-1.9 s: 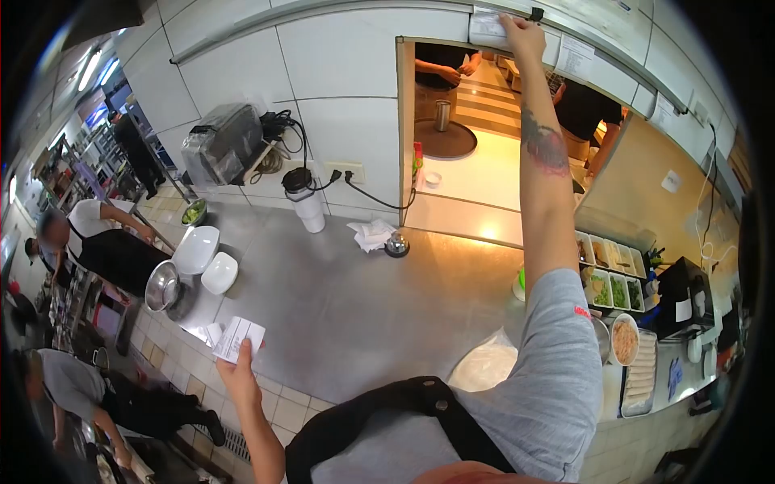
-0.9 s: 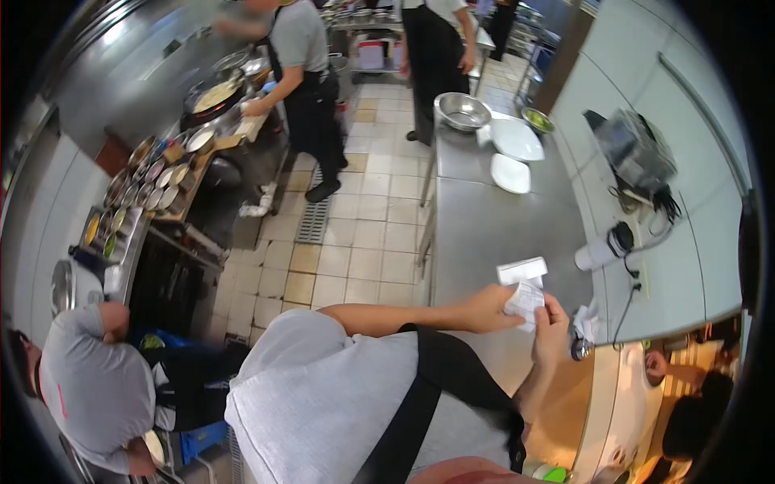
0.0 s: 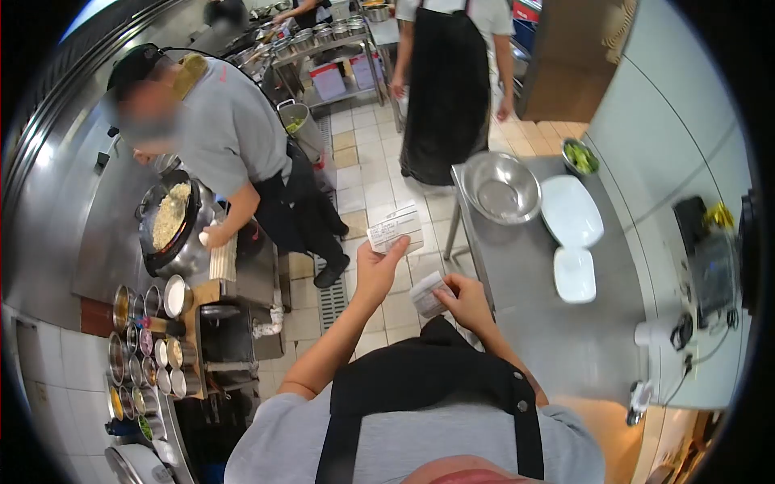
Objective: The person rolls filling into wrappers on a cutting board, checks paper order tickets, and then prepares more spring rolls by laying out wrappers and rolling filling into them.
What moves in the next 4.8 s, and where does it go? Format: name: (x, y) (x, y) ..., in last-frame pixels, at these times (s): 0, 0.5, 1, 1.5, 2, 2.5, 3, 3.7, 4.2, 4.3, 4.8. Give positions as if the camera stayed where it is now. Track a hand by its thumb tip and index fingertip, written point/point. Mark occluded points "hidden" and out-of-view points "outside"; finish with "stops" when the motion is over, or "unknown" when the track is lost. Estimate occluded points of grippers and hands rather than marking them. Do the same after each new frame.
white paper order ticket: (395, 230) (357, 140) (332, 92) (367, 61) (393, 43) (441, 23) (476, 16) (449, 14) (449, 5) (444, 5) outside
curled white paper order ticket: (429, 293) (396, 117) (391, 82) (438, 50) outside (477, 22) (495, 21) (487, 17) (485, 18) (485, 18) (495, 43)
left hand: (408, 242)/(409, 233) (357, 149)/(349, 137) (336, 96)/(330, 92) (368, 63)/(365, 61) (393, 44)/(390, 42) (437, 24)/(440, 22) (475, 17)/(475, 15) (451, 14)/(448, 15) (452, 5)/(448, 5) (448, 6)/(442, 5) outside
right hand: (435, 292)/(439, 286) (402, 115)/(403, 112) (397, 77)/(391, 72) (442, 49)/(442, 46) outside (480, 21)/(479, 19) (497, 20)/(496, 19) (488, 15)/(485, 15) (489, 17)/(487, 19) (484, 16)/(481, 17) (487, 40)/(486, 42)

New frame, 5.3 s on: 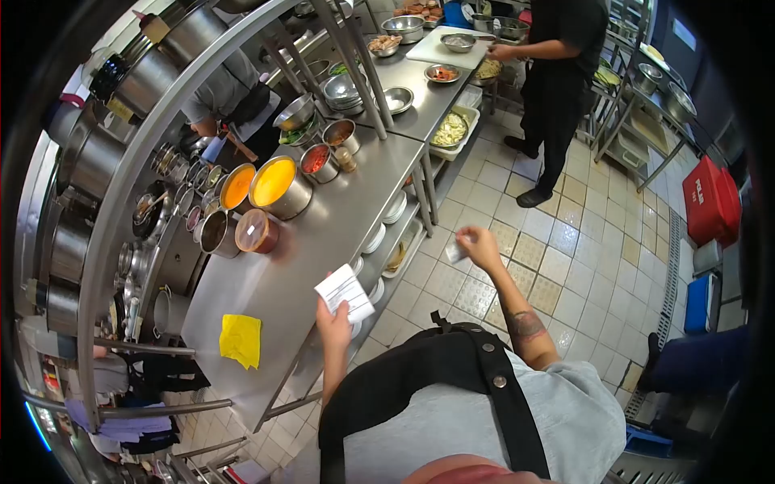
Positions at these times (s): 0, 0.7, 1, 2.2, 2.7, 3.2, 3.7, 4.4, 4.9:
white paper order ticket: (344, 294) (274, 268) (266, 268) (222, 213) (187, 137) (186, 129) hidden hidden hidden
curled white paper order ticket: (455, 250) (428, 224) (400, 199) (425, 183) (487, 184) (474, 194) (394, 219) (358, 213) (351, 234)
left hand: (345, 303)/(329, 277) (274, 278)/(261, 266) (281, 273)/(267, 262) (204, 215)/(210, 204) (172, 136)/(183, 131) (158, 127)/(170, 120) (318, 187)/(307, 177) (287, 239)/(294, 233) (331, 242)/(340, 243)
right hand: (459, 241)/(459, 238) (389, 175)/(393, 169) (395, 184)/(400, 182) (430, 187)/(443, 139) (492, 188)/(510, 153) (479, 198)/(491, 159) (408, 217)/(400, 190) (363, 210)/(363, 169) (362, 225)/(357, 186)

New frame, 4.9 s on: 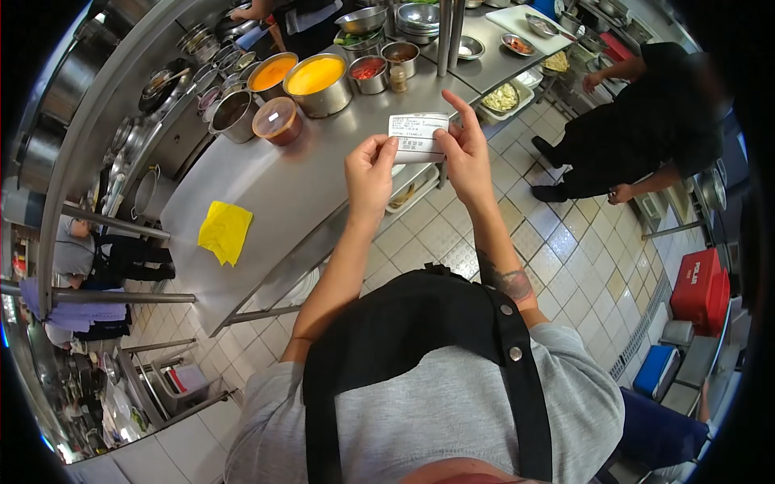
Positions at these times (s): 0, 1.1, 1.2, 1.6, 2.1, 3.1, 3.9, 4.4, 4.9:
curled white paper order ticket: (418, 137) (415, 150) (416, 151) (369, 185) (310, 299) (177, 342) (151, 368) (123, 348) (102, 349)
left hand: (393, 138)/(400, 143) (393, 158)/(393, 163) (393, 158)/(393, 164) (351, 193)/(350, 197) (300, 307)/(303, 307) (180, 352)/(174, 351) (154, 376)/(150, 375) (125, 355)/(123, 355) (103, 354)/(102, 355)
right hand: (436, 133)/(443, 93) (432, 134)/(443, 105) (430, 135)/(442, 107) (339, 46)/(329, 1) (255, 14)/outside (242, 295)/(237, 291) (195, 315)/(194, 308) (132, 281)/(125, 274) (58, 271)/(55, 261)

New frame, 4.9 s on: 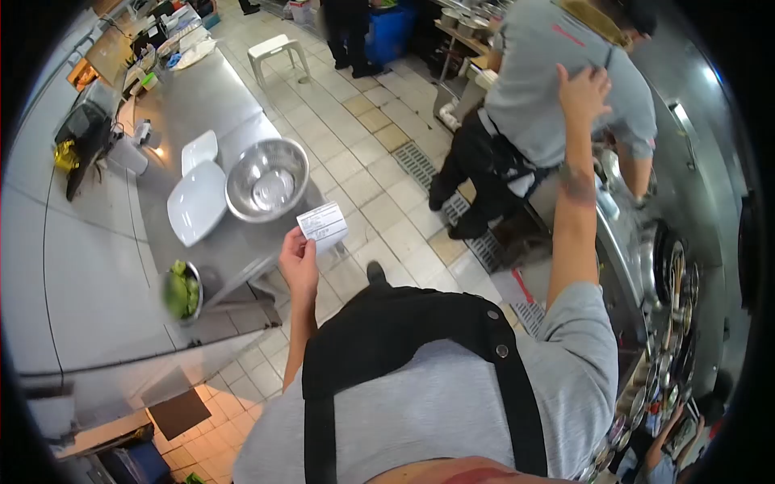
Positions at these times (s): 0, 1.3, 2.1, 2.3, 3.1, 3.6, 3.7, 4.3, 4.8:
curled white paper order ticket: (322, 226) (263, 33) (249, 37) (243, 37) (244, 1) outside outside outside outside
white plastic chair: (274, 51) (274, 51) (270, 49) (262, 48) (240, 54) stops
left hand: (310, 239)/(304, 223) (257, 35)/(255, 36) (245, 38)/(244, 39) (239, 38)/(239, 39) (242, 2)/(241, 3) outside outside outside outside
right hand: (561, 67)/(590, 68) (266, 27)/(265, 29) (282, 49)/(287, 49) (274, 48)/(279, 47) (291, 15)/(292, 14) outside outside outside outside

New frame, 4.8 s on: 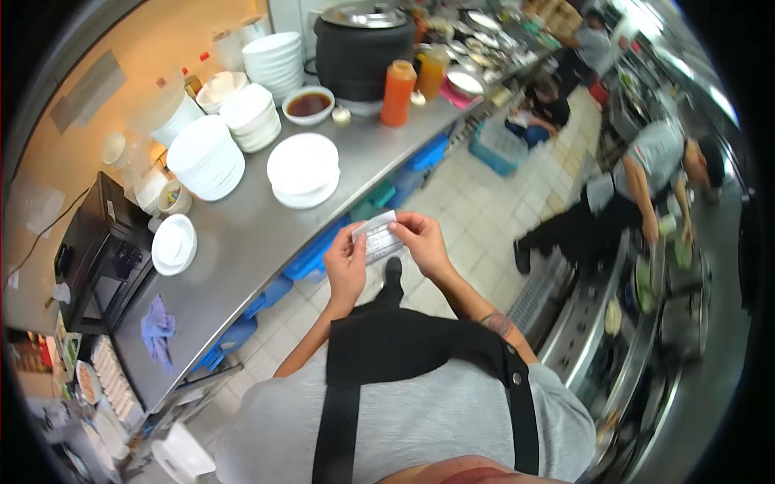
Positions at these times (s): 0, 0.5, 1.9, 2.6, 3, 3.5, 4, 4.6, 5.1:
curled white paper order ticket: (379, 236) (481, 5) hidden hidden hidden hidden hidden hidden hidden
left hand: (364, 234)/(364, 222) (433, 110)/(431, 105) (453, 197)/(446, 199) (382, 395)/(374, 399) (378, 437)/(379, 441) outside (127, 430)/(122, 426) (119, 425)/(116, 422) (111, 406)/(110, 405)
right hand: (392, 224)/(388, 220) (490, 2)/(489, 1) outside (204, 130)/(201, 112) (115, 352)/(106, 347) (127, 412)/(122, 407) (128, 412)/(121, 407) (120, 399)/(117, 393) (122, 380)/(122, 378)

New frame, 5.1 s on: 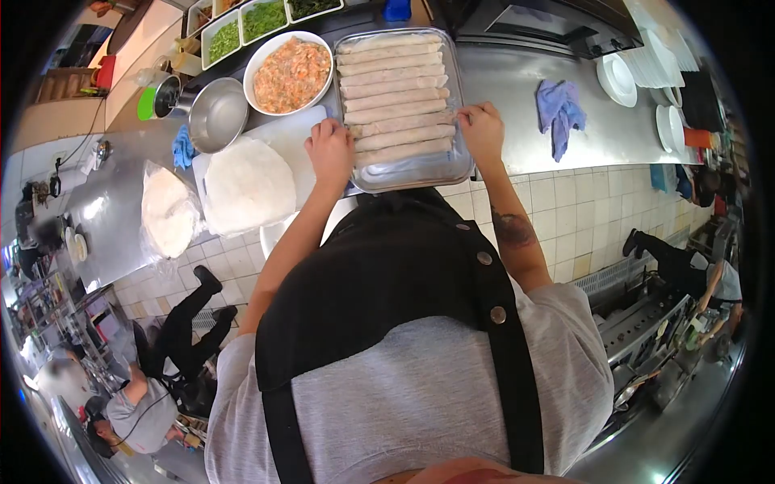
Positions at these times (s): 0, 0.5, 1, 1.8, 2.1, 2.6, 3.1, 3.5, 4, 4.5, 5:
left hand: (349, 138)/(347, 136) (356, 139)/(351, 136) (356, 138)/(349, 132) (354, 137)/(350, 132) (353, 141)/(348, 133) (352, 138)/(348, 137) (353, 135)/(348, 134) (371, 136)/(366, 128) (368, 134)/(366, 126) (358, 140)/(357, 128) (354, 142)/(354, 130)
right hand: (462, 115)/(462, 112) (453, 115)/(453, 112) (455, 113)/(454, 107) (457, 119)/(455, 114) (462, 122)/(462, 118) (455, 115)/(457, 115) (450, 112)/(455, 113) (449, 112)/(456, 110) (449, 112)/(452, 112) (445, 120)/(449, 112) (447, 120)/(449, 114)

